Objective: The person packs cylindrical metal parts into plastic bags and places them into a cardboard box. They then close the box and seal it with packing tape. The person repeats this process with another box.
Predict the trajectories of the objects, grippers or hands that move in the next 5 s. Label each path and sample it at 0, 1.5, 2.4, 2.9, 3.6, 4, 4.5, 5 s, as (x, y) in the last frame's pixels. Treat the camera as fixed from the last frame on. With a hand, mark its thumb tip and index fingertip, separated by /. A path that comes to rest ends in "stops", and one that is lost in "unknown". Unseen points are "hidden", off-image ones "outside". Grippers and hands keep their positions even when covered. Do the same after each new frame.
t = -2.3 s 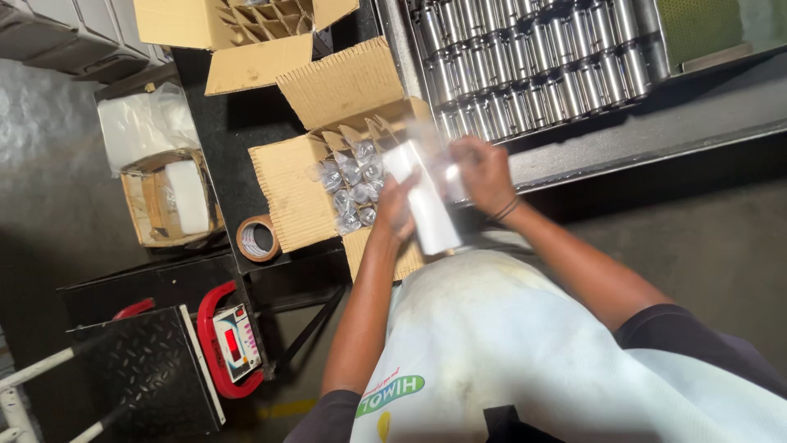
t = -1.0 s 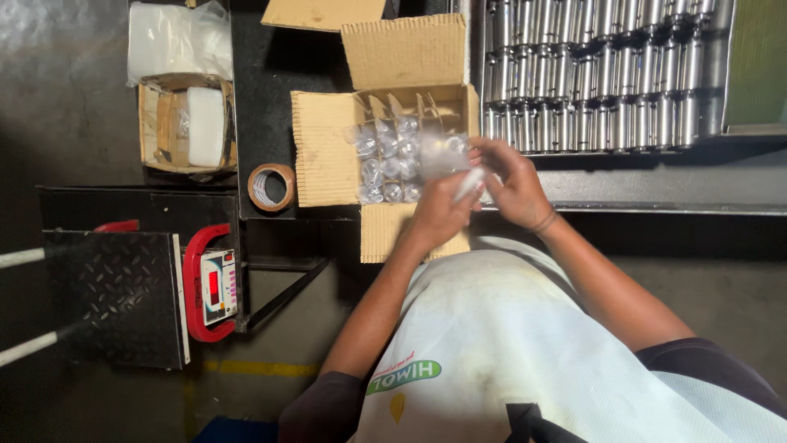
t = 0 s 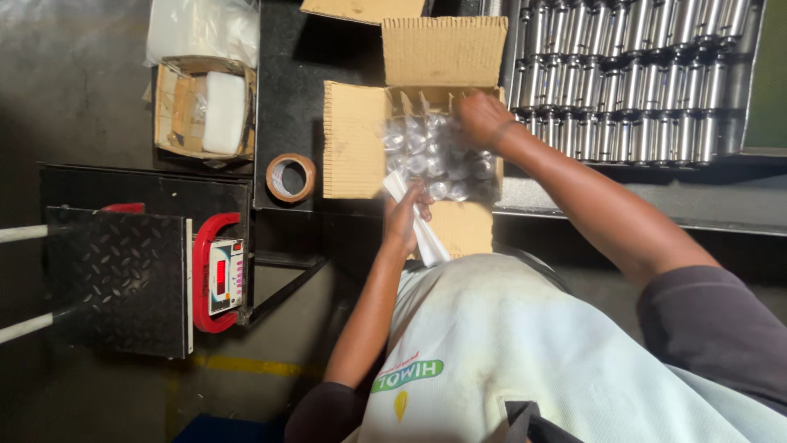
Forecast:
stack of folded white plastic bags: (416, 221) (419, 162) (437, 201) (398, 226) (395, 222) (402, 203) (439, 204) (425, 171)
shiny metal cylinder: hidden (587, 102) (476, 198) hidden hidden hidden hidden hidden
clear plastic bag: hidden (443, 157) (476, 198) (409, 123) hidden hidden hidden hidden
clear plastic bag: hidden hidden hidden hidden hidden hidden (473, 213) (457, 165)
left hand: (421, 182)/(425, 182) (433, 163)/(429, 168) (449, 171)/(455, 171) (397, 189)/(402, 193) (396, 194)/(399, 188) (395, 179)/(397, 166) (465, 185)/(461, 180) (443, 163)/(439, 165)
right hand: (463, 126)/(468, 128) (555, 105)/(586, 93) (476, 184)/(466, 169) (419, 129)/(422, 119) (412, 121)/(404, 98) (414, 191)/(420, 170) (470, 190)/(469, 158) (542, 114)/(543, 123)

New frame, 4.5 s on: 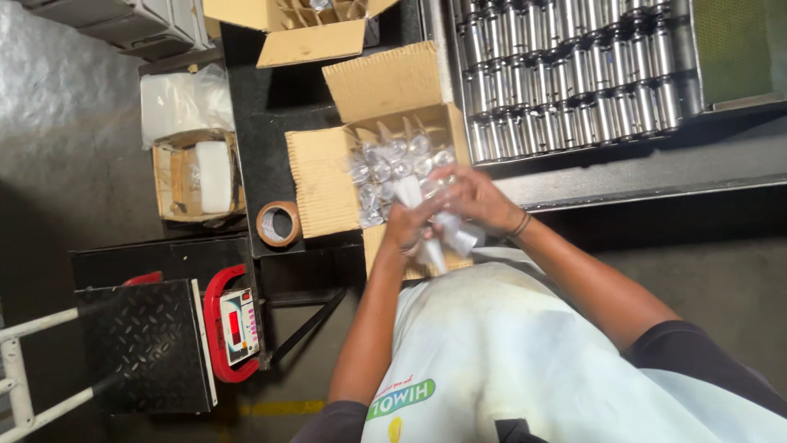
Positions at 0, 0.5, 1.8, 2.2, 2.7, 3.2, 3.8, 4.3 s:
stack of folded white plastic bags: (419, 221) (395, 194) (396, 245) (416, 216) (421, 187) (400, 191) (393, 227) (380, 259)
clear plastic bag: (453, 224) (424, 182) hidden hidden hidden hidden hidden hidden
shiny metal cylinder: hidden hidden hidden hidden hidden (502, 86) (426, 218) hidden
clear plastic bag: hidden hidden hidden hidden (446, 177) (427, 173) (426, 218) hidden
left hand: (439, 198)/(436, 195) (409, 184)/(408, 185) (396, 216)/(401, 208) (408, 191)/(414, 179) (435, 189)/(435, 181) (415, 182)/(413, 182) (382, 194)/(389, 189) (366, 224)/(373, 230)
right hand: (443, 203)/(436, 173) (505, 114)/(507, 123) (450, 145)/(448, 128) (425, 204)/(426, 188) (452, 194)/(447, 163) (500, 92)/(509, 108) (422, 199)/(409, 199) (372, 161)/(383, 155)

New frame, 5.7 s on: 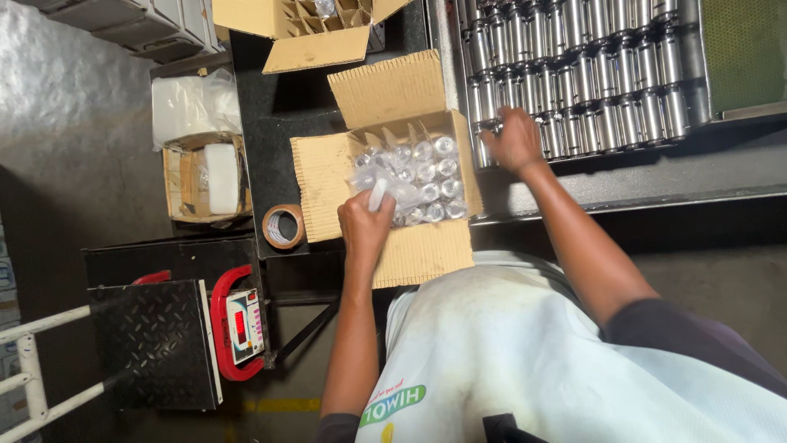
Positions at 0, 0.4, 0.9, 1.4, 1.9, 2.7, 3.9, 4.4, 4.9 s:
stack of folded white plastic bags: (378, 194) (386, 197) (378, 240) (382, 250) (414, 185) (408, 192) (389, 245) (401, 238) (398, 241)
shiny metal cylinder: (491, 126) (468, 136) (409, 201) (404, 151) hidden hidden hidden hidden hidden
clear plastic bag: (396, 182) (406, 172) (403, 202) (402, 151) hidden hidden hidden hidden hidden
shiny metal cylinder: hidden hidden hidden hidden hidden hidden (388, 122) (378, 135) (384, 138)
clear plastic bag: hidden hidden hidden hidden (425, 167) (431, 179) (380, 117) (375, 136) (382, 138)
left hand: (391, 190)/(384, 199) (398, 188)/(394, 190) (361, 207)/(366, 208) (387, 225)/(383, 212) (422, 186)/(419, 176) (411, 194)/(405, 188) (377, 209)/(381, 214) (400, 219)/(409, 207) (399, 225)/(408, 210)
right hand: (473, 132)/(489, 110) (488, 136)/(481, 156) (419, 211)/(414, 188) (390, 161)/(389, 136) (433, 199)/(438, 161) (477, 170)/(475, 128) (390, 138)/(399, 101) (368, 131)/(384, 119) (368, 153)/(380, 125)

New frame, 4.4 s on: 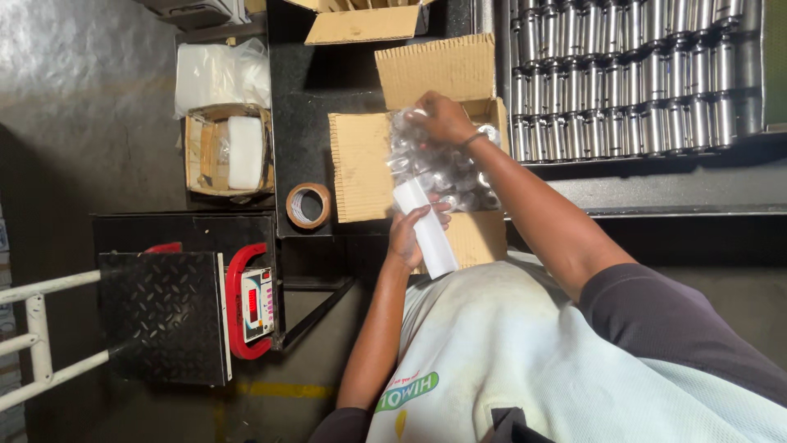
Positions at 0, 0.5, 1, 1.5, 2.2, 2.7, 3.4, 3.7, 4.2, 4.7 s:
stack of folded white plastic bags: (425, 228) (423, 230) (417, 224) (421, 212) (459, 172) (447, 179) (425, 202) (419, 222) (419, 226) (422, 235)
shiny metal cylinder: hidden hidden hidden hidden hidden (669, 123) (474, 194) (448, 112) (442, 116) (443, 118)
clear plastic bag: hidden hidden hidden hidden (482, 174) (486, 162) (469, 193) (443, 109) (440, 116) (443, 118)
left hand: (426, 208)/(435, 196) (426, 213)/(435, 200) (430, 203)/(431, 193) (427, 187)/(419, 176) (471, 180)/(469, 173) (465, 177)/(457, 178) (431, 173)/(437, 170) (422, 192)/(423, 192) (429, 200)/(429, 201) (429, 208)/(429, 211)
right hand: (403, 115)/(419, 105) (400, 138)/(415, 110) (438, 165)/(445, 139) (448, 187)/(451, 176) (481, 192)/(475, 170) (630, 144)/(656, 139) (489, 193)/(476, 175) (458, 125)/(462, 95) (413, 142)/(415, 137) (420, 148)/(422, 144)

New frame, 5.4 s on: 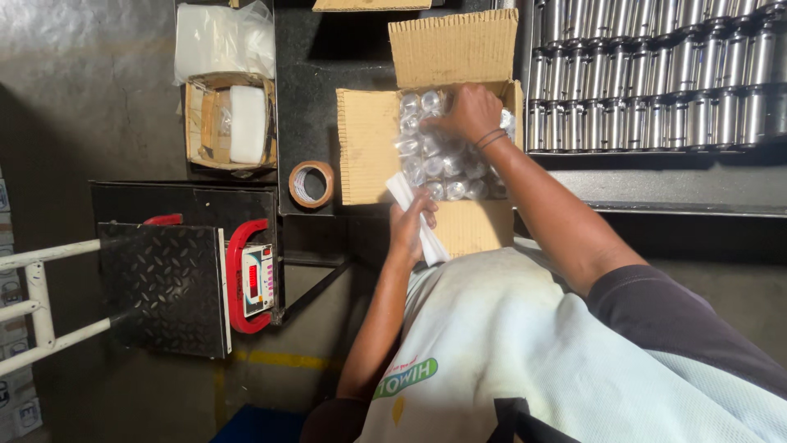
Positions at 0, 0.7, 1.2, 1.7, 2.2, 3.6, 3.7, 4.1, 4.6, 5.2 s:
stack of folded white plastic bags: (417, 219) (425, 212) (439, 198) (492, 167) (484, 174) (444, 153) (455, 156) (498, 166) (446, 197) (434, 212)
clear plastic bag: hidden hidden hidden (512, 175) (564, 121) hidden hidden hidden hidden hidden
shiny metal cylinder: hidden hidden hidden hidden hidden (684, 122) (680, 122) (520, 160) (493, 192) (477, 96)
clear plastic bag: hidden hidden hidden hidden hidden (485, 145) (493, 135) (503, 135) (490, 190) (477, 96)
left hand: (426, 195)/(428, 194) (430, 192)/(434, 182) (427, 176)/(428, 161) (499, 174)/(493, 167) (498, 177)/(489, 177) (465, 152)/(458, 152) (474, 154)/(470, 156) (502, 174)/(506, 164) (452, 156)/(455, 163) (430, 193)/(441, 186)
right hand: (423, 127)/(443, 99) (422, 126)/(452, 115) (451, 184)/(451, 176) (512, 188)/(517, 155) (552, 152)/(566, 133) (647, 144)/(687, 134) (660, 136)/(686, 138) (562, 159)/(541, 178) (496, 178)/(482, 160) (477, 95)/(485, 85)

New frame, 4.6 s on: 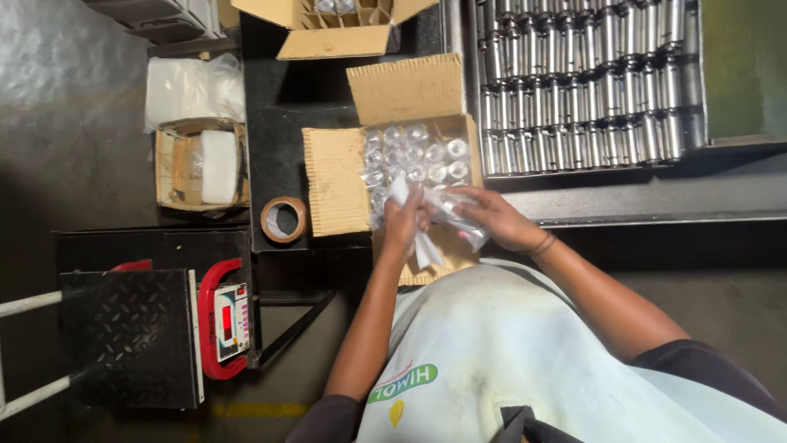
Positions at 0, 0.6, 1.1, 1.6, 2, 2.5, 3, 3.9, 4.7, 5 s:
stack of folded white plastic bags: (416, 224) (405, 240) (414, 216) (419, 183) (436, 186) (423, 206) (378, 234) (327, 207) (361, 229) (364, 227)
cardboard box with dividers: (421, 172) (421, 172) (421, 172) (421, 172) (421, 172) (421, 172) (421, 172) (398, 217) (390, 219) (392, 220)
shiny metal cylinder: (457, 215) (436, 129) (433, 129) (433, 129) (433, 129) (433, 129) (433, 129) (433, 129) hidden hidden
clear plastic bag: (455, 214) (435, 129) (433, 129) (433, 129) (433, 129) (433, 129) (433, 129) (433, 129) hidden hidden
shiny metal cylinder: hidden hidden hidden hidden (567, 107) (466, 205) (465, 127) (465, 127) hidden hidden
clear plastic bag: hidden hidden (461, 191) (398, 176) (452, 168) (463, 203) (465, 127) (465, 127) hidden hidden
left hand: (418, 184)/(421, 191) (400, 221)/(411, 214) (428, 189)/(430, 186) (430, 188)/(425, 192) (450, 179)/(445, 177) (433, 175)/(440, 176) (385, 227)/(382, 232) (356, 233)/(316, 203) (395, 219)/(389, 204) (396, 211)/(391, 183)
right hand: (460, 203)/(446, 186) (436, 129)/(443, 119) (460, 174)/(463, 189) (545, 151)/(566, 120) (568, 105)/(581, 132) (469, 193)/(463, 172) (507, 122)/(496, 142) (439, 231)/(471, 195) (406, 274)/(404, 230) (475, 215)/(481, 196)

